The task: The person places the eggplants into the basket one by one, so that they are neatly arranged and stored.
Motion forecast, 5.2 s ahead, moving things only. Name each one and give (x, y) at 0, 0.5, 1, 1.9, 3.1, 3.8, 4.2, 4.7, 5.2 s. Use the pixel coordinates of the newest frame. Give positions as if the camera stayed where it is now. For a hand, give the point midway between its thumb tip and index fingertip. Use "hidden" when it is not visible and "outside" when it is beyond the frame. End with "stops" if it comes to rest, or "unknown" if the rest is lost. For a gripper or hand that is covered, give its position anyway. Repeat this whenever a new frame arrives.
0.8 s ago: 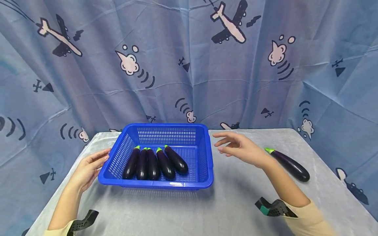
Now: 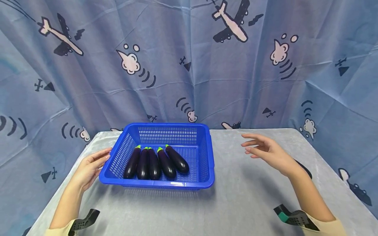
dark purple eggplant with green stem: (292, 163) (292, 163) (292, 163) (292, 163) (292, 163) (287, 163) (284, 160) (280, 159) (272, 157)
right hand: (250, 142) (266, 142) (275, 141) (297, 143) (295, 156) (292, 154) (290, 152) (286, 151) (276, 147)

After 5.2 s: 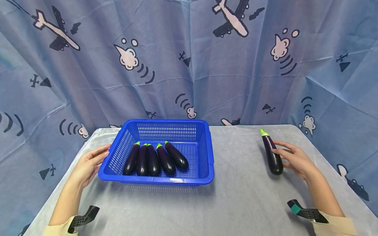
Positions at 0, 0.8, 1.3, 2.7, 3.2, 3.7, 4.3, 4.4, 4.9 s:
dark purple eggplant with green stem: (272, 153) (261, 152) (257, 150) (233, 145) (224, 143) (216, 140) (203, 137) (201, 138) (193, 138)
right hand: (276, 144) (267, 144) (263, 142) (238, 136) (229, 134) (221, 131) (208, 128) (206, 129) (198, 129)

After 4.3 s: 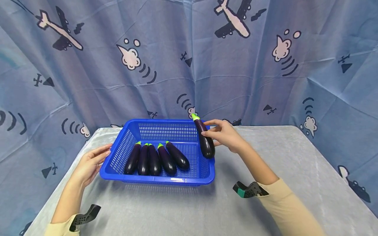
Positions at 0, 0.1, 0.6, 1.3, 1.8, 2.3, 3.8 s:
dark purple eggplant with green stem: (204, 137) (202, 138) (194, 138) (188, 143) (189, 148) (191, 150) (192, 158)
right hand: (210, 129) (207, 129) (199, 129) (194, 134) (194, 141) (194, 145) (195, 141)

